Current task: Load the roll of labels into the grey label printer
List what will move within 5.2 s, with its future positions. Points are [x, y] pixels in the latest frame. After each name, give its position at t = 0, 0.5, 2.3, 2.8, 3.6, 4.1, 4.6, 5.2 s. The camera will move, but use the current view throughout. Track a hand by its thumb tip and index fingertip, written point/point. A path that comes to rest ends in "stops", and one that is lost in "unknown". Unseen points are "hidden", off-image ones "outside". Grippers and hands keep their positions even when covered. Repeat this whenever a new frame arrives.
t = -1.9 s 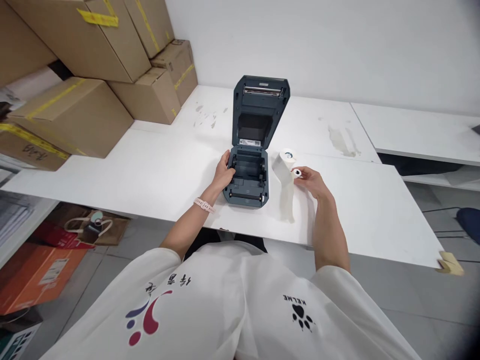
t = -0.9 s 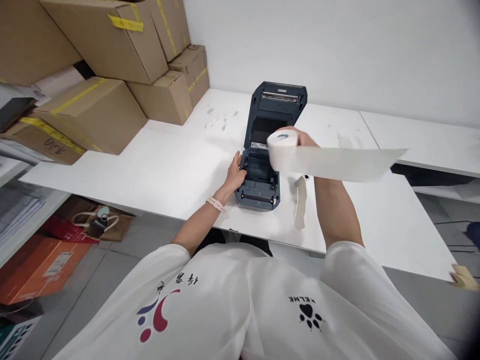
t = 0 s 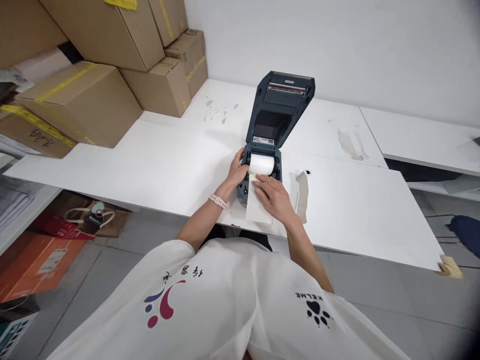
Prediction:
grey label printer: [263, 160] [263, 161] [266, 170] [265, 171] [266, 171] [268, 171] [265, 159] [263, 161]
left hand: [248, 169]/[246, 147] [247, 170]/[245, 148] [259, 178]/[246, 160] [243, 192]/[239, 194] [246, 187]/[240, 172] [243, 180]/[244, 167] [250, 168]/[247, 146] unknown
right hand: [257, 191]/[250, 184] [256, 194]/[248, 184] [277, 186]/[282, 171] [276, 187]/[282, 173] [272, 179]/[289, 160] [297, 187]/[292, 168] [299, 112]/[330, 80] [252, 172]/[249, 148]

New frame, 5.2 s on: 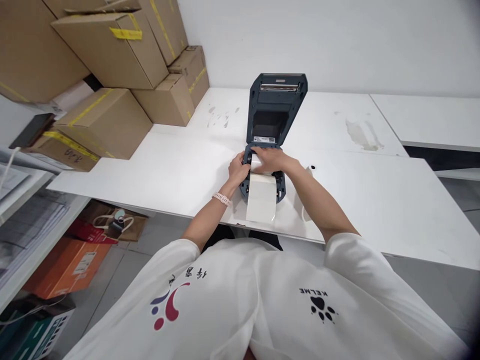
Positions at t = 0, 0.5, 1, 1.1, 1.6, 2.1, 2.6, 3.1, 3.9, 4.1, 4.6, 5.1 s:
large white label roll: [260, 162] [312, 151] [298, 149] stops
small white label roll: [311, 168] [311, 168] [311, 168] [311, 168] [305, 162] [258, 166] [262, 168] [262, 169] [262, 168] [262, 169] [262, 169] hidden
right hand: [254, 170]/[250, 147] [308, 158]/[305, 118] [297, 153]/[304, 133] [310, 154]/[313, 137] [299, 173]/[287, 160] [262, 172]/[254, 165] [260, 188]/[253, 183] [250, 197]/[252, 186] [247, 201]/[250, 186] [249, 202]/[251, 188] [307, 83]/[306, 75] [281, 169]/[272, 166]

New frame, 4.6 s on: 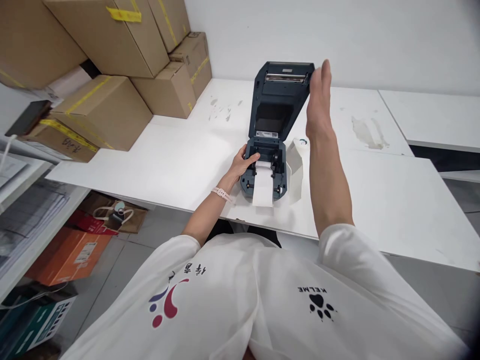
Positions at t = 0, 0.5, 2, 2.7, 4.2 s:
left hand: [260, 153]/[252, 142] [233, 156]/[235, 152] [256, 189]/[241, 169] [262, 199]/[258, 210] [250, 164]/[251, 143]
right hand: [315, 74]/[314, 65] [284, 165]/[274, 162] [283, 192]/[290, 174] [267, 179]/[264, 173] [271, 169]/[258, 158]

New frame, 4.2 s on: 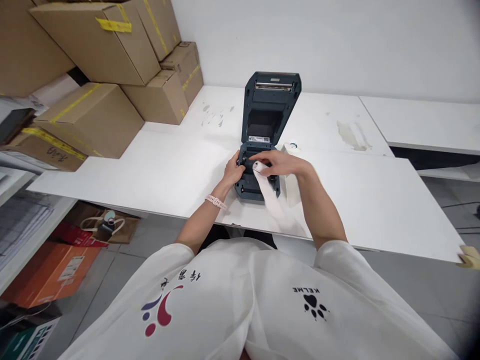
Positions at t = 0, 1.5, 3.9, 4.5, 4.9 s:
grey label printer: [258, 158] [259, 162] [263, 164] [261, 166] [261, 168]
small white label roll: [258, 167] hidden [314, 173] stops
left hand: [243, 169]/[244, 148] [243, 169]/[241, 149] [234, 172]/[228, 162] [252, 178]/[248, 167] [253, 203]/[248, 214]

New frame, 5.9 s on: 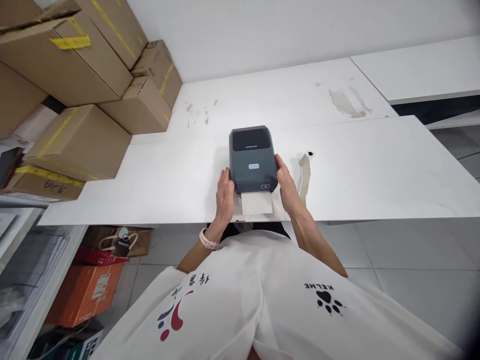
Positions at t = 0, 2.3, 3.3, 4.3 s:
grey label printer: [253, 160] [250, 155] hidden [247, 152]
small white label roll: [308, 155] [309, 157] [243, 161] [248, 161]
left hand: [230, 181]/[229, 166] [238, 166]/[238, 149] unknown
right hand: [279, 171]/[277, 153] [312, 162]/[305, 150] [250, 176]/[243, 171] [257, 181]/[242, 178]

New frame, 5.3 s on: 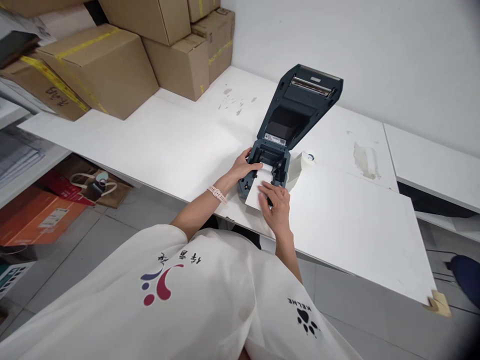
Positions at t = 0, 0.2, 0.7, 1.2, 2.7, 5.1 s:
grey label printer: [269, 158] [269, 158] [271, 159] [279, 170] [271, 168] hidden
left hand: [263, 165]/[256, 148] [263, 166]/[256, 147] [262, 199]/[268, 193] [241, 178]/[245, 172] [249, 188]/[244, 203] unknown
right hand: [262, 194]/[255, 187] [263, 195]/[256, 188] [339, 85]/[336, 77] [295, 171]/[300, 159] [273, 176]/[299, 157] [316, 177]/[321, 159]

